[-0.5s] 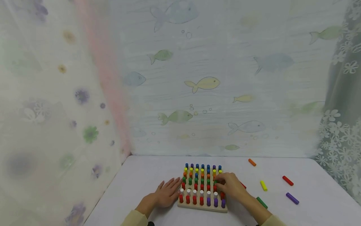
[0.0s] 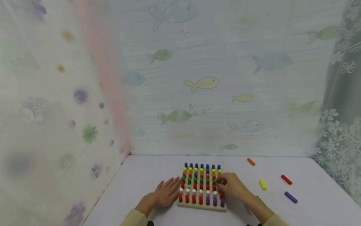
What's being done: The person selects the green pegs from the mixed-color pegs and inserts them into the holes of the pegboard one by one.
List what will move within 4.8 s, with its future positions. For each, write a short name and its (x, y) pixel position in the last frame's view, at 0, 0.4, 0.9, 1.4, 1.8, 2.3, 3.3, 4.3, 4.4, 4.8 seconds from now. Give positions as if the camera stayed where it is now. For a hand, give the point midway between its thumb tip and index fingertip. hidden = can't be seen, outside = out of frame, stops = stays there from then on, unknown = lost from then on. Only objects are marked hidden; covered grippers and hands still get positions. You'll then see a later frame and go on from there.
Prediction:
green peg: (260, 200) (260, 200) (260, 200) (260, 200) (260, 200) (258, 204) (248, 192) (240, 184) (238, 183) (232, 180)
right hand: (214, 185) (222, 183) (238, 182) (252, 189) (253, 195) (253, 199) (247, 187) (241, 182) (239, 181) (234, 178)

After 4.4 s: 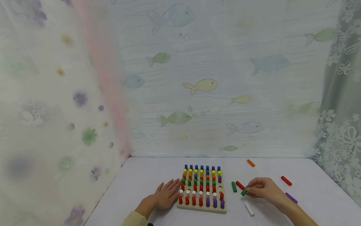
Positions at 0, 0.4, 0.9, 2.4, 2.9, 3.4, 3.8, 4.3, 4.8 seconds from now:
green peg: (245, 191) (239, 188) (232, 186) (222, 185) stops
right hand: (245, 189) (239, 186) (232, 184) (221, 183) (220, 183) (219, 184) (225, 184) (233, 185) (231, 188)

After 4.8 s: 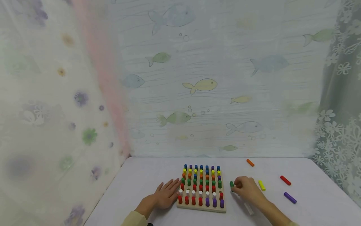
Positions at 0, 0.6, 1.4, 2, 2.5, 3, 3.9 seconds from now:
green peg: (232, 186) (227, 185) (229, 185) (230, 181) (227, 186) (222, 189) hidden
right hand: (230, 187) (227, 188) (230, 189) (231, 185) (227, 186) (222, 189) unknown

